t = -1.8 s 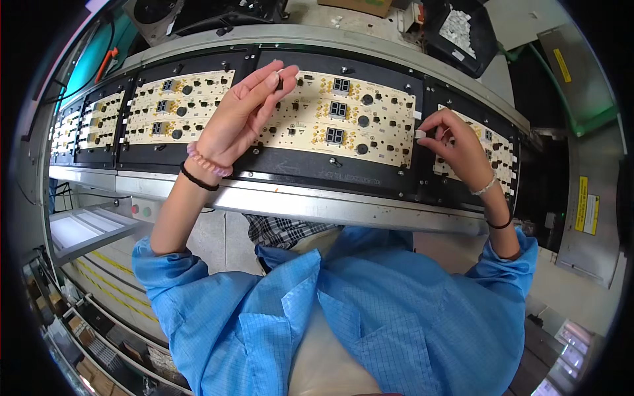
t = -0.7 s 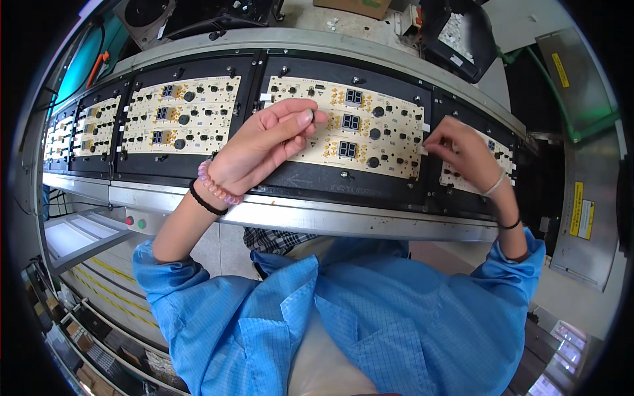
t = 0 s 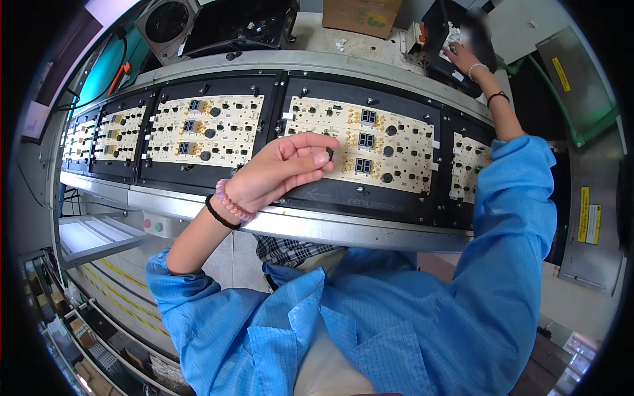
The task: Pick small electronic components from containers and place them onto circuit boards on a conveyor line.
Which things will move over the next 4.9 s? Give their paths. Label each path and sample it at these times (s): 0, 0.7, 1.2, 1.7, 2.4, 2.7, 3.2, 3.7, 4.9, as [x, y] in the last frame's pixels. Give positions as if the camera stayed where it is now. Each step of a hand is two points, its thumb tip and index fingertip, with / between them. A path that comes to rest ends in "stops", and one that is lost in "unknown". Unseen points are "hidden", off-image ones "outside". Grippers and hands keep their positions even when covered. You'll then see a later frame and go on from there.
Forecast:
small black electronic component: [329, 153] [314, 164] [303, 160] [302, 155] hidden hidden hidden hidden hidden
handful of white connectors: hidden hidden [444, 33] [459, 38] [453, 68] [448, 108] [436, 112] [431, 111] [438, 118]
left hand: [318, 154]/[336, 144] [303, 163]/[317, 156] [292, 161]/[307, 156] [292, 155]/[308, 150] [326, 129]/[330, 120] [326, 130]/[329, 122] [327, 128]/[327, 123] [326, 128]/[330, 124] [328, 133]/[332, 126]
right hand: [442, 49]/[450, 41] [440, 45]/[447, 49] [442, 30]/[443, 30] [462, 26]/[453, 26] [451, 57]/[432, 51] [448, 96]/[427, 78] [432, 91]/[410, 82] [429, 87]/[418, 91] [441, 96]/[429, 98]

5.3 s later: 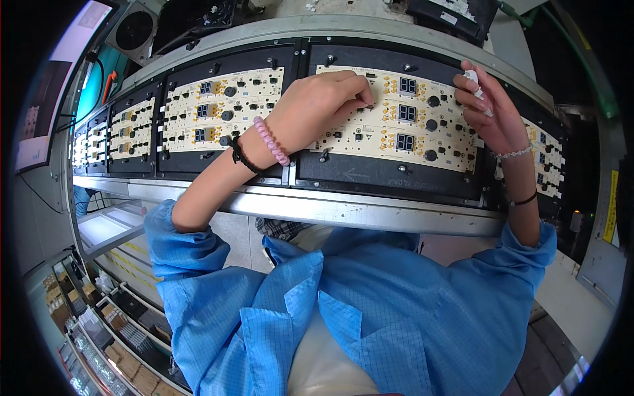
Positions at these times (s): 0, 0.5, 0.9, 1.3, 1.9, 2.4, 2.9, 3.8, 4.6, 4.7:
small black electronic component: hidden hidden hidden [355, 123] [343, 122] [328, 107] [332, 104] [327, 110] hidden hidden
white plastic connector: [479, 143] [479, 143] [479, 143] [479, 143] [479, 143] [479, 143] [478, 166] [472, 166] stops
handful of white connectors: [477, 90] [471, 91] [468, 90] [465, 92] [455, 90] [481, 116] hidden hidden hidden hidden
left hand: [359, 105]/[366, 97] [353, 108]/[359, 102] [343, 119]/[346, 113] [346, 123]/[348, 116] [337, 121]/[345, 112] [318, 110]/[324, 97] [318, 106]/[325, 96] [315, 111]/[322, 101] [358, 127]/[362, 123] [361, 127]/[364, 121]
right hand: [481, 66]/[456, 62] [472, 67]/[445, 61] [469, 70]/[449, 77] [464, 70]/[441, 73] [454, 68]/[428, 64] [480, 116]/[468, 108] [482, 173]/[487, 161] [481, 174]/[485, 167] [455, 80]/[444, 81] [446, 68]/[434, 75]

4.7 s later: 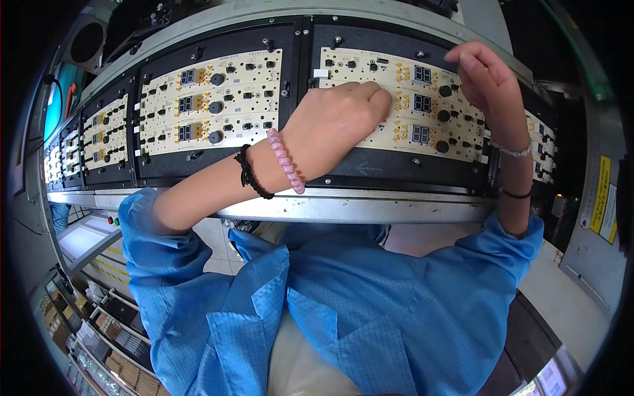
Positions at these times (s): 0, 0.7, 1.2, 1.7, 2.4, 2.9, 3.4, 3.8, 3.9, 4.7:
small black electronic component: hidden hidden [288, 63] [290, 85] [292, 117] [278, 119] [277, 125] [277, 119] [277, 118] [229, 101]
left hand: [370, 118]/[374, 111] [275, 59]/[303, 29] [271, 64]/[306, 52] [291, 103]/[310, 99] [283, 120]/[308, 109] [270, 124]/[294, 113] [266, 127]/[286, 117] [267, 120]/[287, 109] [266, 119]/[289, 109] [220, 106]/[237, 95]
right hand: [462, 58]/[447, 64] [420, 134]/[409, 94] [432, 126]/[420, 94] [437, 157]/[432, 127] [436, 119]/[424, 85] [420, 106]/[409, 74] [414, 95]/[404, 62] [430, 77]/[425, 49] [429, 76]/[424, 50] [413, 57]/[395, 38]

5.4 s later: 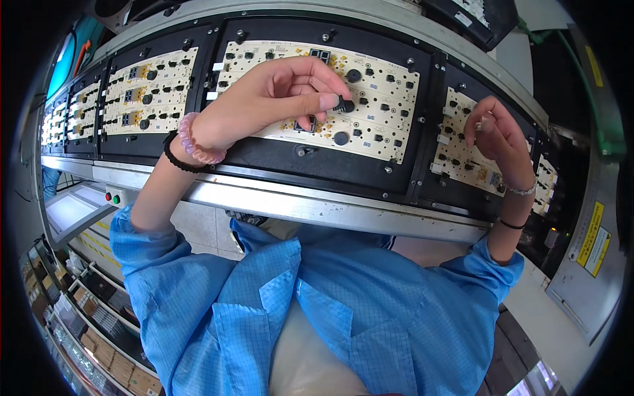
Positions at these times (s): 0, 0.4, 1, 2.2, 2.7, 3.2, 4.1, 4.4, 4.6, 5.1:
small black electronic component: [342, 103] [298, 105] hidden hidden hidden hidden hidden hidden hidden hidden
handful of white connectors: [480, 126] [437, 133] [448, 112] hidden hidden [473, 89] [433, 90] [418, 91] [426, 113] [440, 163]
white plastic connector: hidden hidden hidden hidden hidden hidden [455, 82] [405, 66] [386, 76] [404, 141]
left hand: [331, 103]/[345, 98] [286, 107]/[305, 97] [231, 153]/[235, 143] [219, 188]/[219, 180] [213, 179]/[211, 171] [273, 44]/[273, 40] [252, 40]/[272, 30] [155, 6]/[158, 2] [159, 8]/[164, 3] [162, 6]/[159, 8]
right hand: [483, 118]/[469, 114] [434, 120]/[422, 132] [427, 113]/[423, 94] [432, 107]/[432, 94] [429, 104]/[434, 96] [490, 77]/[472, 53] [469, 74]/[442, 72] [423, 55]/[379, 52] [401, 78]/[375, 66] [408, 149]/[411, 137]

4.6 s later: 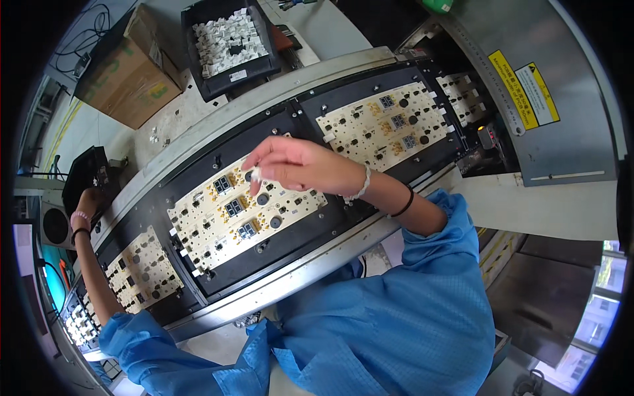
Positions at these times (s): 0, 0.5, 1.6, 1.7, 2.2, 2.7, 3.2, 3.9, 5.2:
handful of white connectors: [300, 167] [341, 184] hidden hidden hidden hidden [344, 156] hidden hidden
white plastic connector: [256, 174] [305, 194] [356, 215] [354, 220] [350, 218] [357, 220] [320, 165] stops
left hand: [100, 197]/[101, 192] [102, 196]/[100, 198] [361, 120]/[370, 101] [363, 120]/[367, 98] [366, 121]/[366, 100] [356, 117]/[365, 98] [86, 224]/[84, 227] [86, 179]/[87, 169] [180, 201]/[179, 186]
right hand: [261, 169]/[247, 172] [313, 197]/[309, 187] [355, 214]/[360, 219] [354, 219]/[360, 227] [348, 219]/[354, 224] [349, 214]/[355, 208] [330, 164]/[325, 152] [329, 166]/[328, 158] [345, 92]/[316, 91]

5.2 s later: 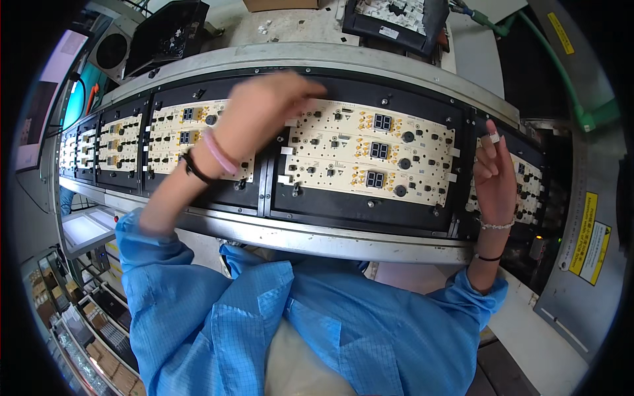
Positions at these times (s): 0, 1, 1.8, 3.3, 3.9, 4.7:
white plastic connector: [494, 138] [468, 192] [450, 202] hidden hidden hidden
small black electronic component: hidden hidden [303, 152] hidden [342, 135] [337, 143]
left hand: [308, 104]/[319, 89] [168, 49]/[170, 49] [290, 151]/[301, 142] [333, 168]/[342, 157] [319, 147]/[323, 140] [318, 148]/[319, 142]
right hand: [507, 141]/[486, 120] [471, 189]/[466, 181] [456, 208]/[458, 196] [379, 134]/[376, 125] [362, 136]/[358, 130] [354, 139]/[356, 135]

